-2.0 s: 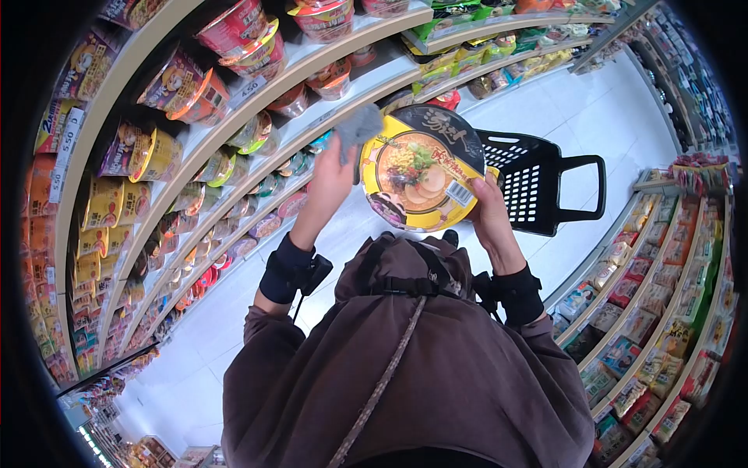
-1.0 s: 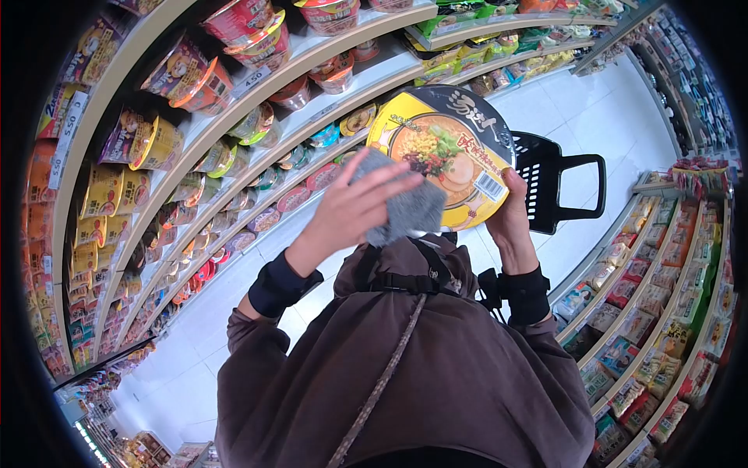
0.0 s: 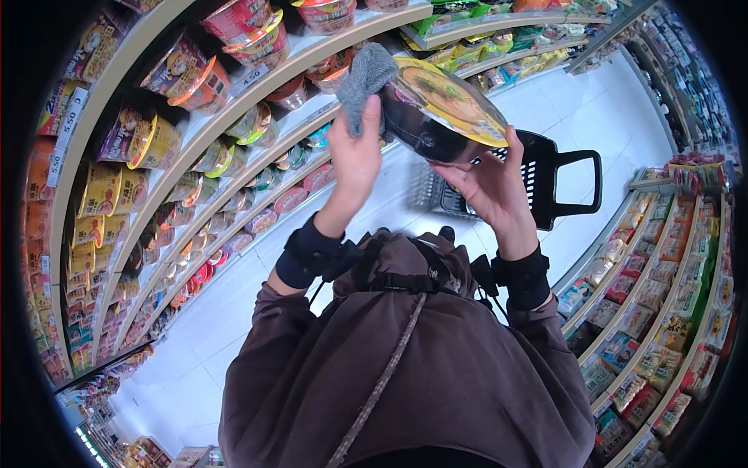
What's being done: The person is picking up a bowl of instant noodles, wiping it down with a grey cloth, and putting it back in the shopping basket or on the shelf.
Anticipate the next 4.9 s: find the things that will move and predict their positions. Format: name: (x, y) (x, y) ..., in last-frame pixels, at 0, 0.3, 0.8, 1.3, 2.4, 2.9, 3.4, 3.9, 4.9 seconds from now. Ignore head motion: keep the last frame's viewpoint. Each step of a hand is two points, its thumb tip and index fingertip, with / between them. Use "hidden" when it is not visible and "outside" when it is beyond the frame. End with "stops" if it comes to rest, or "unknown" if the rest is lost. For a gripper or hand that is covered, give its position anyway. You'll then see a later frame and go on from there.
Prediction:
yellow and black instant noodle bowl: (442, 111) (456, 95) (446, 95) (435, 102) (438, 171) (475, 182) (510, 181) (509, 182) (411, 146)
grey cloth: (366, 82) (417, 118) (439, 161) (359, 129) hidden hidden hidden hidden (500, 206)
left hand: (375, 96)/(370, 92) (415, 132)/(405, 116) (432, 174)/(434, 172) (376, 124)/(354, 97) (365, 123)/(382, 122) (445, 156)/(446, 165) (488, 152)/(492, 165) (488, 155)/(489, 162) (396, 134)/(399, 140)
right hand: (512, 125)/(457, 133) (526, 119)/(461, 120) (523, 120)/(465, 115) (520, 127)/(447, 127) (516, 184)/(471, 156) (528, 167)/(497, 166) (550, 172)/(525, 172) (516, 189)/(502, 189) (502, 210)/(503, 209)

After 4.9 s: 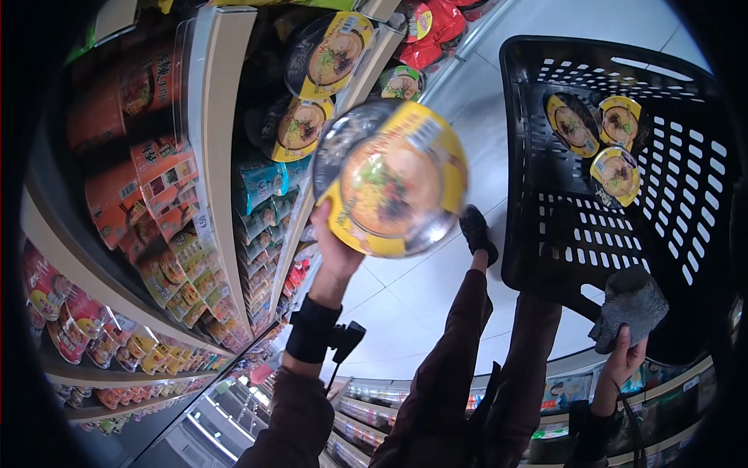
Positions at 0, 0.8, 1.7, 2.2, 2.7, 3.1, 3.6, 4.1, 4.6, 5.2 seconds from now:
yellow and black instant noodle bowl: (390, 178) (264, 140) (252, 131) (247, 126) (253, 123) (257, 121) (258, 115) (260, 114) (262, 115) (266, 99)
grey cloth: (629, 307) (610, 309) (583, 311) (574, 308) (566, 304) (559, 302) (556, 308) stops
left hand: (322, 195)/(356, 176) (243, 178)/(260, 157) (218, 145)/(225, 132) (219, 141)/(226, 129) (219, 134)/(227, 126) (225, 130)/(232, 126) (243, 124)/(246, 127) (250, 120)/(250, 124) (249, 125)/(248, 127) (258, 113)/(245, 114)
right hand: (625, 328)/(632, 313) (609, 326)/(615, 309) (583, 323)/(587, 308) (573, 322)/(580, 305) (565, 319)/(570, 304) (560, 317)/(564, 302) (556, 321)/(557, 306) stops

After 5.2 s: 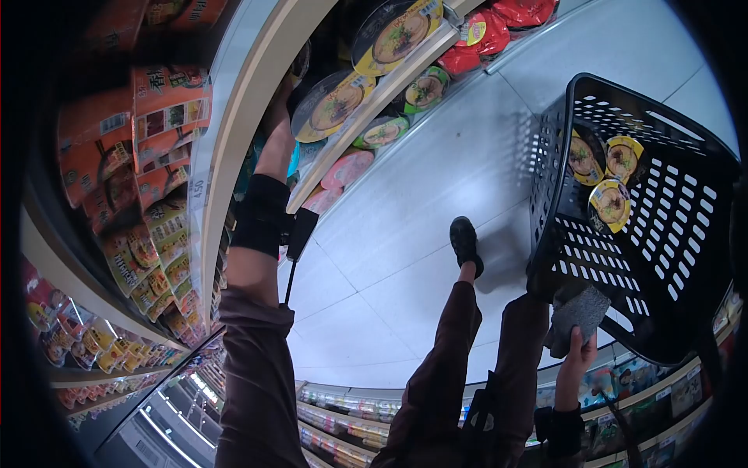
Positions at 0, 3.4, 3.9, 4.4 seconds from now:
grey cloth: (576, 318) (587, 320) (592, 326) (598, 328)
right hand: (578, 328)/(578, 316) (588, 329)/(588, 317) (593, 335)/(593, 323) (597, 338)/(599, 326)

